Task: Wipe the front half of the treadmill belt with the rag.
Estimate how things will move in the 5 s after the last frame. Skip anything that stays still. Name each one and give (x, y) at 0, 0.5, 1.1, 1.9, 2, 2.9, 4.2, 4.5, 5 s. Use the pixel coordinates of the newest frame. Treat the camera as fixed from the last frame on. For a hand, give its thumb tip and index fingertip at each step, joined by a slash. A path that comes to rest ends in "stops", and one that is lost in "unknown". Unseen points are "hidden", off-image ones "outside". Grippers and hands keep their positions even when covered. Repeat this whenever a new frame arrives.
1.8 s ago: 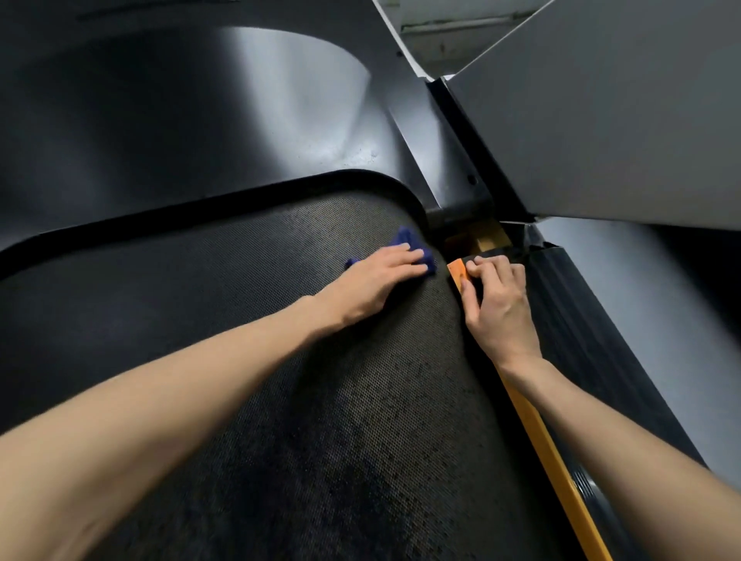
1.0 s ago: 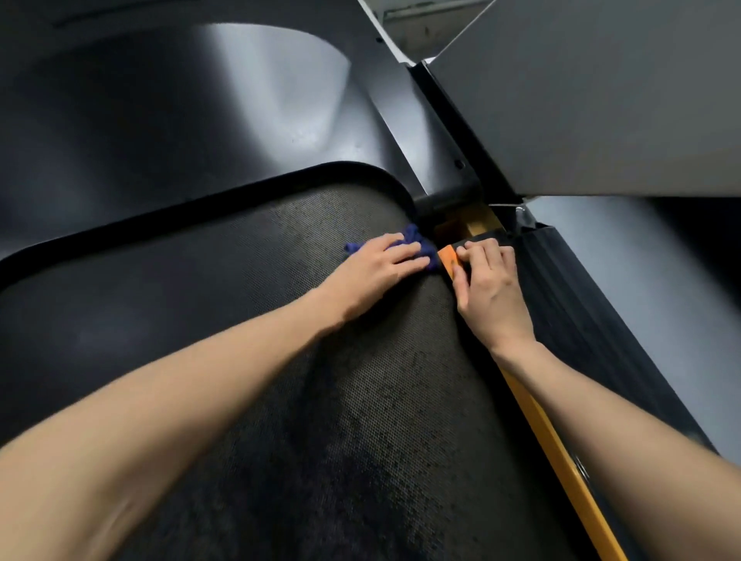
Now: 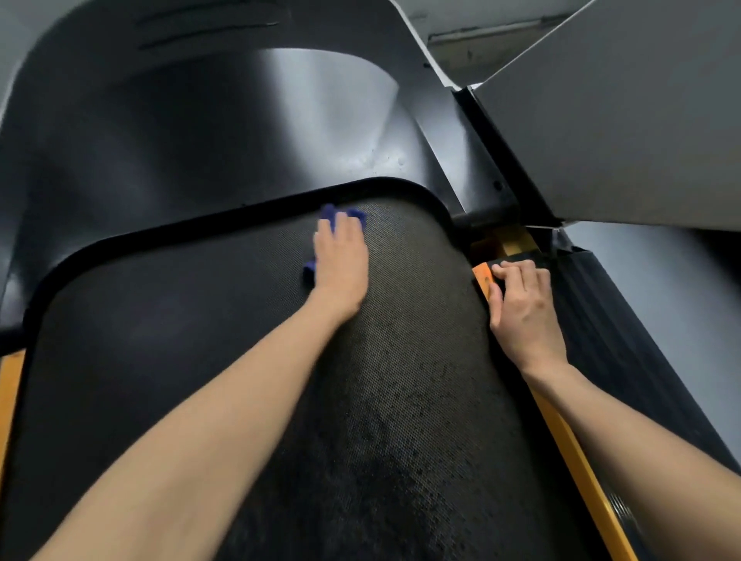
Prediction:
dark blue rag: (333, 236) (350, 251) (384, 277) (392, 317) (390, 318) (365, 269) (423, 281) (417, 295) (366, 245)
left hand: (341, 245)/(342, 215) (345, 275)/(363, 232) (380, 302)/(398, 287) (422, 329)/(423, 280) (422, 317)/(425, 275) (379, 238)/(381, 223) (438, 287)/(444, 284) (440, 308)/(453, 305) (381, 249)/(383, 245)

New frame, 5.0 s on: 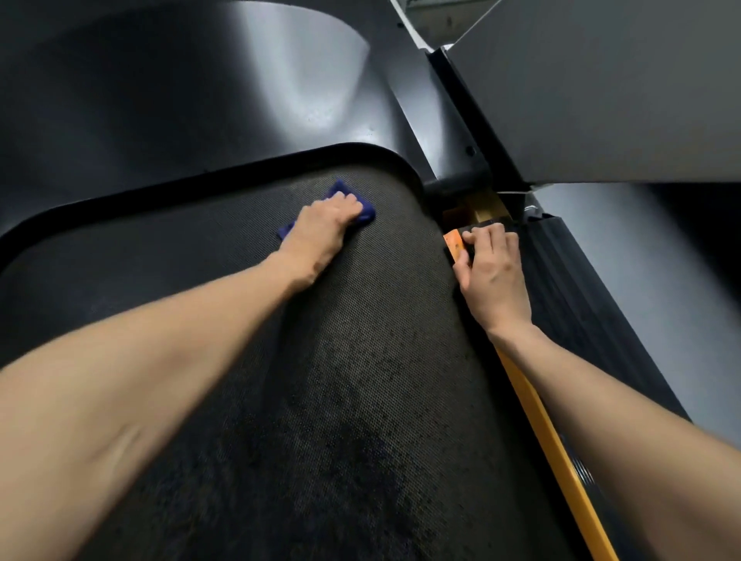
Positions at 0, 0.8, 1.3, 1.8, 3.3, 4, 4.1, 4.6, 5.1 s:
dark blue rag: (336, 213) (339, 300) (355, 303) (362, 299) (439, 338) (358, 288) (398, 339) (379, 343) (343, 338)
left hand: (350, 216)/(354, 213) (363, 323)/(377, 296) (374, 327)/(396, 308) (362, 319)/(375, 279) (436, 347)/(463, 317) (358, 303)/(370, 257) (399, 349)/(424, 312) (374, 363)/(401, 319) (334, 357)/(358, 316)
right hand: (465, 248)/(470, 239) (466, 250)/(471, 237) (466, 245)/(470, 237) (492, 280)/(496, 247) (498, 315)/(496, 275) (501, 321)/(498, 273) stops

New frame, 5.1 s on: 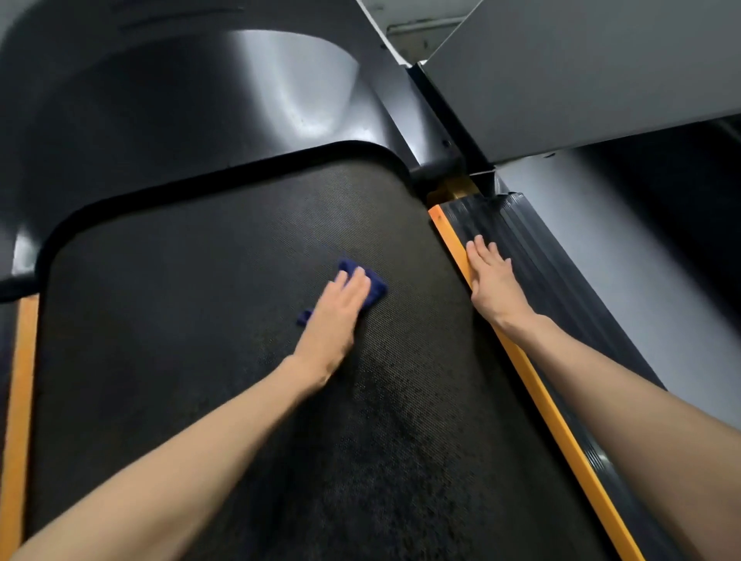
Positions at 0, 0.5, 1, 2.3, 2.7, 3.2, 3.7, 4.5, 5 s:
dark blue rag: (350, 291) (358, 300) (336, 264) (415, 265) (327, 186) (388, 207) (408, 292) (401, 349) (235, 322)
left hand: (343, 306)/(361, 274) (343, 319)/(372, 286) (327, 281)/(344, 249) (411, 279)/(441, 251) (325, 201)/(327, 184) (376, 212)/(401, 189) (419, 295)/(430, 272) (416, 358)/(432, 338) (255, 337)/(232, 291)
right hand: (475, 275)/(473, 233) (475, 280)/(474, 233) (475, 279)/(473, 234) (475, 269)/(471, 237) (475, 269)/(470, 241) (471, 270)/(471, 240) (469, 270)/(468, 241) (477, 283)/(474, 245) (483, 300)/(483, 259)

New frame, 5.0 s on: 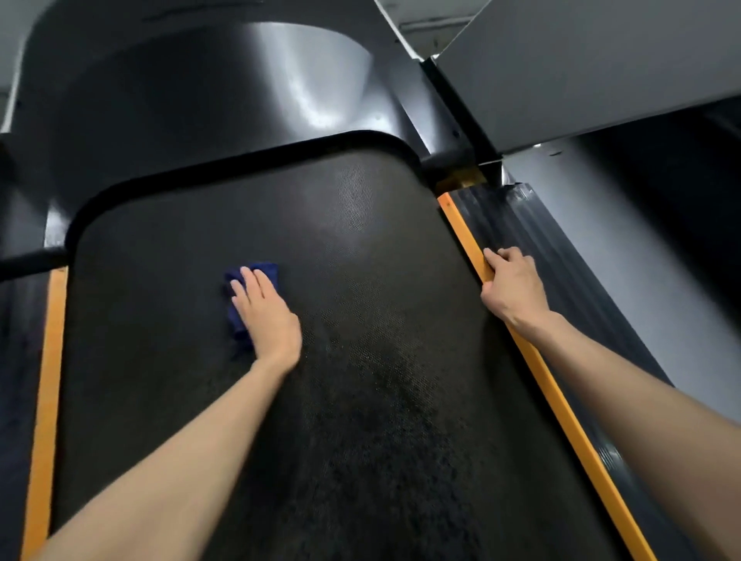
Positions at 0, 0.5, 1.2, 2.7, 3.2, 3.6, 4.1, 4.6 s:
dark blue rag: (251, 298) (362, 294) (448, 310) (416, 298) (415, 318) (433, 398) (465, 400) (434, 310)
left hand: (270, 313)/(249, 269) (360, 304)/(373, 269) (462, 336)/(474, 320) (414, 310)/(428, 269) (405, 340)/(432, 292) (434, 420)/(463, 382) (451, 422)/(490, 384) (424, 341)/(456, 299)
right hand: (488, 283)/(489, 244) (511, 291)/(491, 250) (530, 306)/(515, 280) (525, 322)/(515, 282) (522, 323)/(520, 279) (515, 327)/(518, 279) (520, 329)/(521, 280) (527, 330)/(522, 278)

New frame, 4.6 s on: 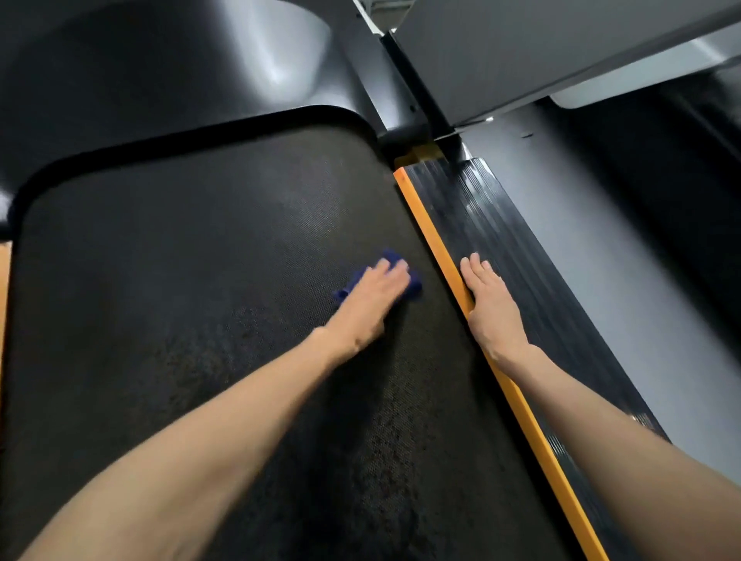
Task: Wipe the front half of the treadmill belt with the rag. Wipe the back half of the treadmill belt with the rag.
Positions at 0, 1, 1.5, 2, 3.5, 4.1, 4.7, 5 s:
dark blue rag: (384, 281) (370, 308) (311, 289) (284, 291) (87, 428) (64, 335) (22, 376) (55, 315)
left hand: (374, 311)/(406, 269) (382, 347)/(393, 297) (130, 374)/(130, 342) outside outside outside outside outside
right hand: (475, 299)/(470, 248) (406, 289)/(395, 251) (305, 326)/(303, 293) (280, 293)/(273, 261) (106, 415)/(54, 423) (96, 334)/(48, 325) (53, 380)/(29, 378) (53, 314)/(49, 312)

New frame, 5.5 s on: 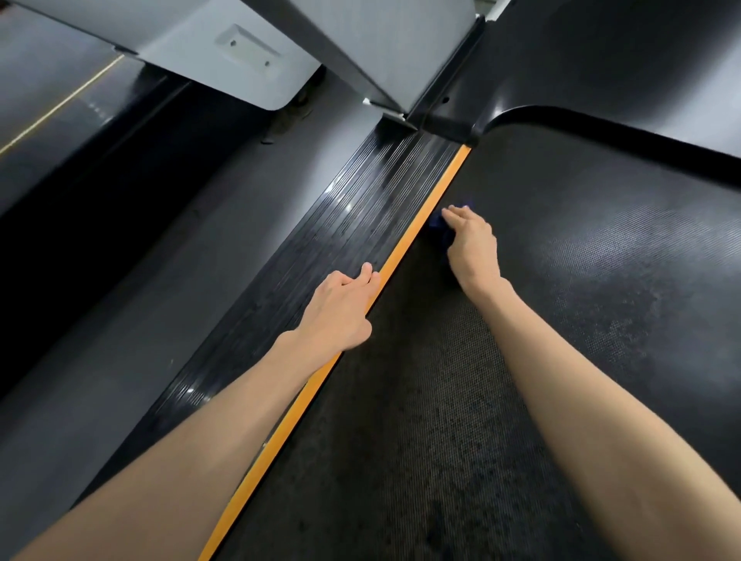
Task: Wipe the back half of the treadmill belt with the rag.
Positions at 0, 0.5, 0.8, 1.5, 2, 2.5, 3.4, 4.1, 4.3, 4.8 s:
dark blue rag: (448, 227) (391, 307) (440, 282) (384, 349) (524, 314) (515, 327) (540, 289) (414, 352) (519, 273) (425, 300)
left hand: (353, 310)/(377, 264) (340, 331)/(360, 294) (338, 321)/(353, 299) (344, 336)/(356, 299) (349, 340)/(358, 311) (357, 326)/(360, 314) (362, 331)/(361, 310) (354, 337)/(362, 310) (350, 345)/(362, 301) (329, 342)/(357, 291)
right hand: (460, 239)/(446, 211) (391, 325)/(372, 314) (448, 288)/(438, 270) (387, 382)/(374, 347) (521, 355)/(507, 323) (522, 371)/(507, 331) (541, 314)/(530, 289) (439, 373)/(403, 350) (526, 301)/(522, 264) (440, 338)/(417, 313)

